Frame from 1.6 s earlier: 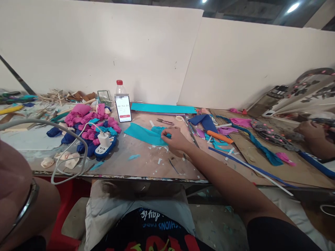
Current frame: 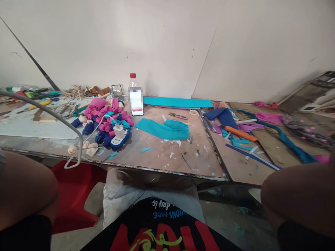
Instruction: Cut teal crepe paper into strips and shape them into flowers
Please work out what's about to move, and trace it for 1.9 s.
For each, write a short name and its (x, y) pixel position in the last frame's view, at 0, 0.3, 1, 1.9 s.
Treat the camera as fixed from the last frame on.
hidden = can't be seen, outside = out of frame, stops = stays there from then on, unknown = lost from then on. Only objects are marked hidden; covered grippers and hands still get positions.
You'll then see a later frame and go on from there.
short teal crepe paper strip: (163, 129) (163, 129) (144, 124) (168, 131)

